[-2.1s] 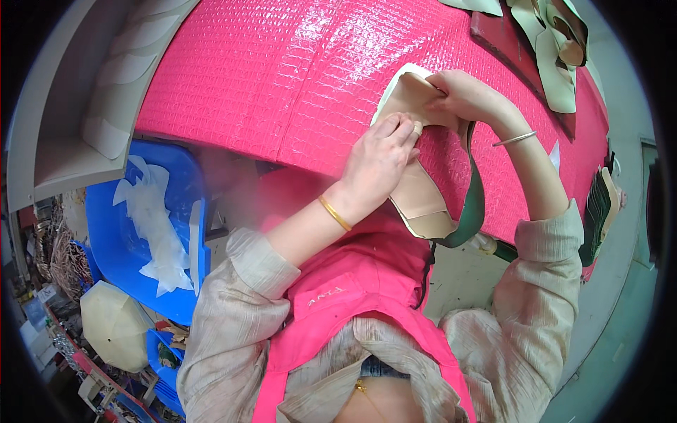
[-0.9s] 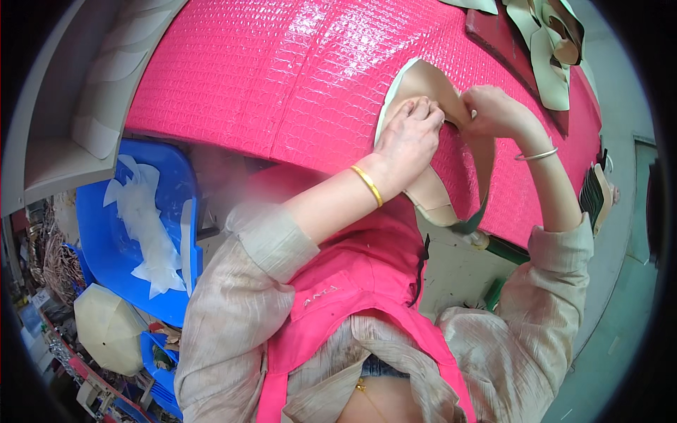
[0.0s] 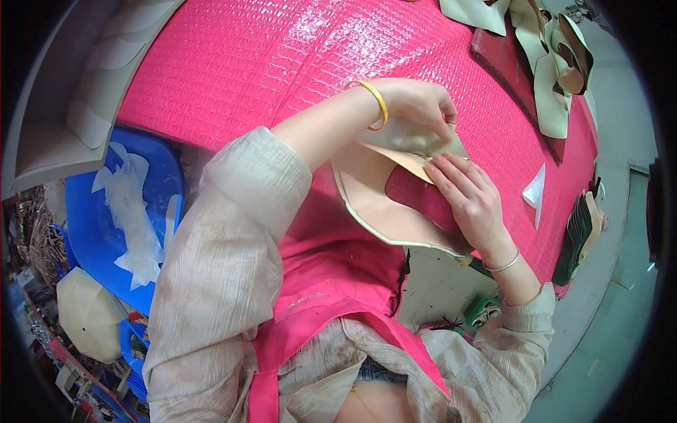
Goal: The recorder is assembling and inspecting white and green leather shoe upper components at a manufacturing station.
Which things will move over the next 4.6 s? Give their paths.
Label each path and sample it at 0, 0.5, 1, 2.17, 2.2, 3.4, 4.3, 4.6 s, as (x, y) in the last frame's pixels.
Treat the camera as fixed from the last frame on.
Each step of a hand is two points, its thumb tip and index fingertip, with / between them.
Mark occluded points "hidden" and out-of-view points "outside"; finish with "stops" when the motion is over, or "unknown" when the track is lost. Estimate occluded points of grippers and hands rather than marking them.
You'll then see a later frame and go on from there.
green shoe upper with tan lining: (391, 190) (389, 198) (387, 204) (391, 214) (391, 214) (382, 184) (405, 172) (404, 173)
left hand: (444, 139)/(438, 134) (445, 147)/(440, 144) (446, 161)/(446, 151) (449, 158)/(445, 150) (450, 158)/(446, 150) (419, 138)/(421, 118) (372, 186)/(382, 159) (373, 185)/(386, 158)
right hand: (446, 188)/(438, 165) (467, 179)/(462, 161) (468, 170)/(467, 161) (455, 169)/(461, 169) (454, 169)/(462, 169) (433, 178)/(430, 170) (414, 146)/(421, 143) (414, 140)/(428, 135)

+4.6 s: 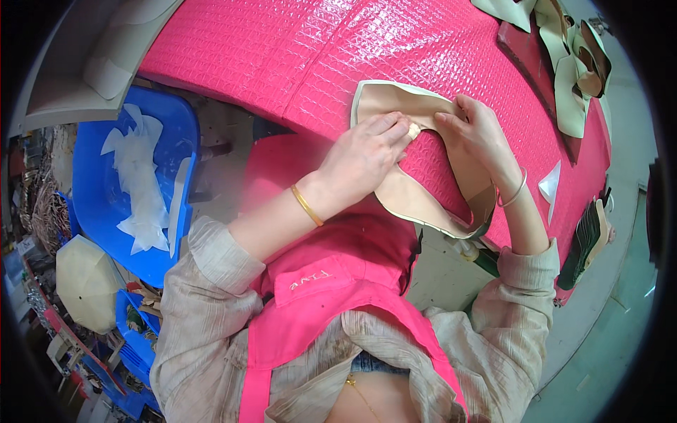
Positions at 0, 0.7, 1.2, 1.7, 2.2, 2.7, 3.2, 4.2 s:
green shoe upper with tan lining: (428, 148) (432, 162) (441, 161) (437, 169) (436, 166) (415, 162) (431, 137) (438, 115)
left hand: (397, 155)/(413, 129) (427, 153)/(436, 134) (440, 162)/(453, 140) (435, 165)/(456, 151) (430, 163)/(454, 151) (410, 147)/(427, 125) (421, 55)/(433, 33) (351, 162)/(363, 151)
right hand: (440, 117)/(453, 115) (457, 132)/(469, 119) (465, 146)/(473, 121) (470, 205)/(477, 170) (453, 229)/(447, 197) (432, 169)/(434, 132) (475, 129)/(480, 114) (428, 188)/(414, 163)

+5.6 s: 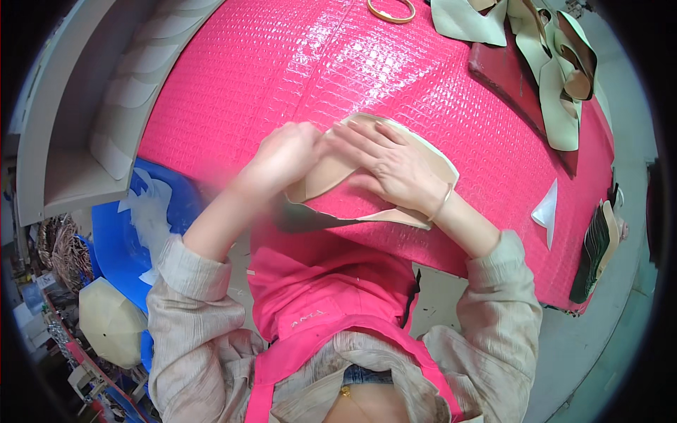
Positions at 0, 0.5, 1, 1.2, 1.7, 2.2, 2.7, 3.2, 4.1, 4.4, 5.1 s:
green shoe upper with tan lining: (360, 174) (383, 166) (393, 133) (379, 114) (386, 153) (465, 185) (481, 209) (604, 218) (591, 224) stops
white shoe upper with tan lining: (469, 21) (469, 21) (469, 21) (469, 21) (469, 21) (469, 21) (469, 21) (469, 21) (463, 62) (408, 133) (402, 155)
left hand: (325, 142)/(307, 144) (404, 231)/(419, 205) (387, 112)/(390, 108) (356, 85)/(370, 92) (389, 64)/(395, 67) (451, 213)/(447, 202) (431, 241)/(428, 238) (489, 259)/(493, 240) (465, 62)/(461, 58) (370, 184)/(384, 186) (393, 105)/(410, 71)
right hand: (353, 186)/(335, 139) (464, 156)/(453, 128) (404, 172)/(408, 165) (370, 146)/(392, 159) (377, 281)/(380, 259) (512, 162)/(496, 151) (522, 185)/(509, 179) (566, 271)/(579, 256) (551, 18)/(558, 7) (450, 116)/(415, 100) (540, 223)/(551, 204)

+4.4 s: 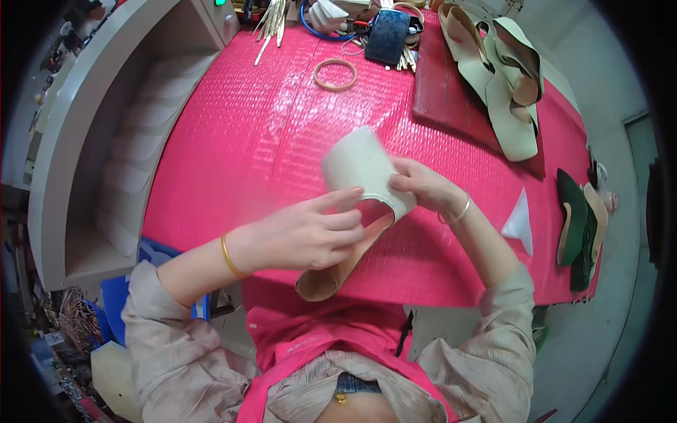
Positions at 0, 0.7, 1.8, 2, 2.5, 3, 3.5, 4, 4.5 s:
white shoe upper with tan lining: (358, 201) (362, 217) (353, 219) (353, 219) (353, 219) (327, 290) (327, 296) (327, 293) (331, 298)
white triangular toe stiffener: hidden (517, 223) (566, 236) (566, 232) (446, 196) (366, 261) (336, 261) (328, 248) (328, 249)
left hand: (329, 251)/(340, 252) (345, 176)/(352, 143) (502, 241)/(502, 229) (545, 206)/(525, 207) (352, 135)/(317, 148) (322, 262)/(318, 249) (315, 258)/(314, 249) (315, 245)/(309, 253) (312, 260)/(308, 241)
right hand: (389, 179)/(363, 167) (517, 236)/(524, 214) (567, 232)/(564, 230) (564, 240)/(575, 225) (457, 195)/(441, 185) (386, 247)/(367, 250) (359, 239)/(356, 246) (354, 230)/(363, 235) (351, 230)/(366, 235)

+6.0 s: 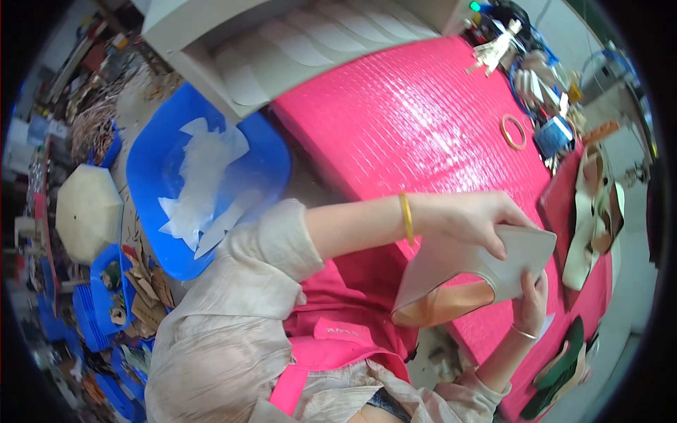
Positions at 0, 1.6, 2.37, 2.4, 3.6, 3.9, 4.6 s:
white shoe upper with tan lining: (465, 270) (510, 196) (535, 211) (546, 217) (581, 201) (579, 206) (571, 215)
white triangular toe stiffener: (529, 249) (514, 158) hidden hidden hidden hidden hidden
long white heel stiffener strip: (241, 80) (383, 178) (549, 295) (556, 288) (555, 207) (562, 202) (555, 227)
left hand: (496, 266)/(520, 242) (413, 279)/(443, 271) (497, 226)/(484, 219) (515, 224)/(499, 225) (592, 159)/(580, 166) (601, 156)/(589, 172) (520, 226)/(532, 218)
right hand: (523, 272)/(523, 251) (420, 130)/(383, 137) (544, 289)/(547, 270) (552, 283)/(556, 262) (527, 238)/(582, 228) (527, 226)/(570, 216) (579, 234)/(574, 217)

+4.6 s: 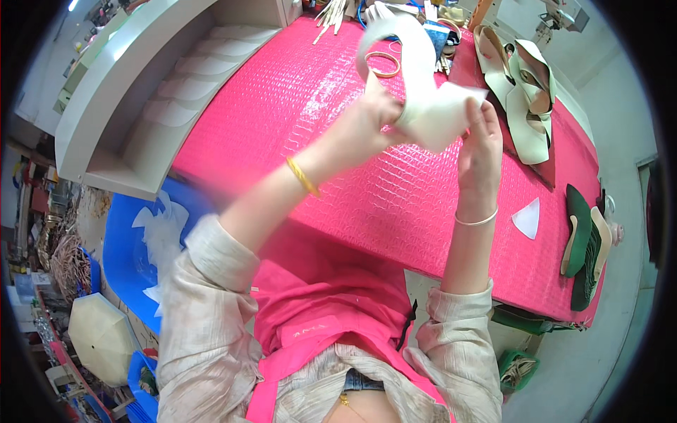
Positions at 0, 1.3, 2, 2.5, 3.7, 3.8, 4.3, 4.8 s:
white shoe upper with tan lining: (418, 90) (369, 170) (391, 180) (406, 187) (348, 112) (358, 119) (346, 121) (344, 101)
white triangular toe stiffener: hidden (376, 114) (399, 125) hidden hidden hidden hidden hidden
long white heel stiffener strip: (439, 116) (383, 207) (387, 220) (410, 200) (371, 116) (372, 125) (364, 128) (383, 114)
left hand: (407, 140)/(414, 126) (370, 231)/(382, 208) (375, 233)/(382, 199) (383, 225)/(386, 224) (329, 77)/(356, 95) (338, 69)/(363, 95) (328, 65)/(351, 90) (396, 159)/(393, 142)
right hand: (477, 104)/(465, 94) (394, 178)/(401, 157) (402, 182)/(401, 175) (449, 123)/(437, 145) (366, 133)/(357, 128) (364, 143)/(362, 142) (370, 150)/(370, 161) (433, 110)/(410, 125)

